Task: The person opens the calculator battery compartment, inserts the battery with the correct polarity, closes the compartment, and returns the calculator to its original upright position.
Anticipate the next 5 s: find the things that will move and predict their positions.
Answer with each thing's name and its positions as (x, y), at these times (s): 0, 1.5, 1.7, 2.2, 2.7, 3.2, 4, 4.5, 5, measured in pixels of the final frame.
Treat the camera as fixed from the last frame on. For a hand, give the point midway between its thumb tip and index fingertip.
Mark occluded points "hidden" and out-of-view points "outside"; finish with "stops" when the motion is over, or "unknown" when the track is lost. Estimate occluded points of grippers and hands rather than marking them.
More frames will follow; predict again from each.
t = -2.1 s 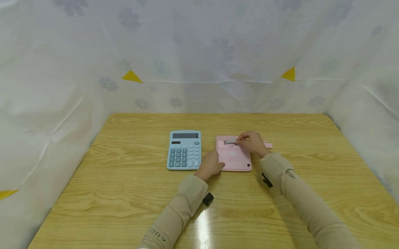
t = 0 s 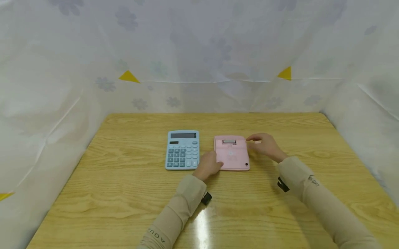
small grey-white battery: hidden (283, 162) (281, 162) (273, 157) (265, 153) (255, 150) (241, 145) (238, 144) (233, 142)
right hand: (250, 143) (283, 165) (284, 167) (275, 160) (268, 156) (258, 154) (246, 145) (242, 143) (237, 141)

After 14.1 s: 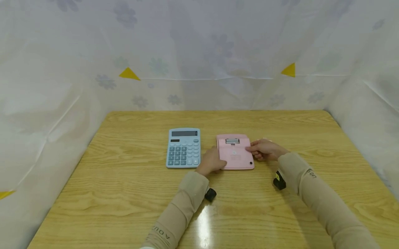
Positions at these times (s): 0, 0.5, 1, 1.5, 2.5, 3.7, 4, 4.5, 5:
right hand: (250, 148) (251, 147) (260, 141) (267, 138) (265, 139) (264, 135) (264, 134) (262, 136) (258, 136)

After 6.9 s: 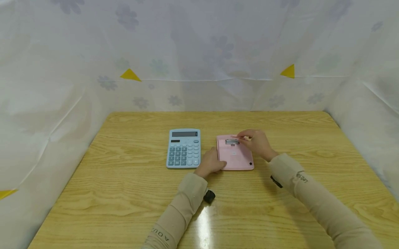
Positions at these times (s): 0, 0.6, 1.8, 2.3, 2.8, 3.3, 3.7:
pink battery cover: (241, 137) (236, 139) (233, 140) (230, 141) stops
right hand: (240, 139) (234, 140) (233, 142) (232, 143) (232, 144) stops

